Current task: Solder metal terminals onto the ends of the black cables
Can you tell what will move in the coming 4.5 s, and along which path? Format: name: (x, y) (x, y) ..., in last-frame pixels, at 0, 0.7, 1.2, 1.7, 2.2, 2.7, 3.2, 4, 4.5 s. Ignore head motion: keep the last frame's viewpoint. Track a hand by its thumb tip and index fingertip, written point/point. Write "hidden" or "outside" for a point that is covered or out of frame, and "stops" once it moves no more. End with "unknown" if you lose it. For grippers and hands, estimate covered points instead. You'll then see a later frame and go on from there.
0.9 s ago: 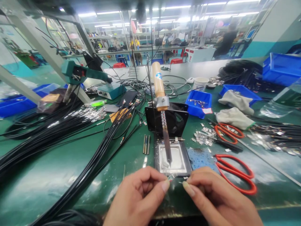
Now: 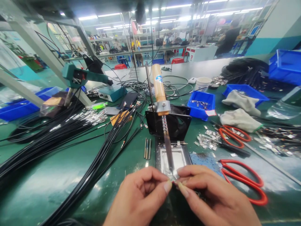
left hand: (178, 181)/(174, 187) (175, 179)/(172, 188) (174, 176)/(171, 186) (173, 175)/(170, 184) (174, 173)/(170, 183) (173, 174)/(170, 183) (175, 174)/(171, 185) (171, 173)/(170, 186) (171, 172)/(168, 187)
right hand: (183, 188)/(180, 190) (181, 184)/(179, 187) (181, 184)/(180, 188) (181, 184)/(180, 188) (180, 183)/(180, 188) (181, 181)/(182, 188) (175, 170)/(178, 188) stops

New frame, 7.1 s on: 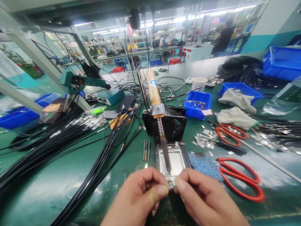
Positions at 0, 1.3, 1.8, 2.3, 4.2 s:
black cable with metal terminal: (171, 185) (174, 198) (177, 207) (181, 213) (180, 224)
thin solder wire: hidden hidden (189, 194) (190, 201) (183, 201)
left hand: (173, 185)/(168, 196) (172, 201)/(174, 207) (173, 208)/(178, 216) (175, 211)/(181, 223) (179, 224)/outside

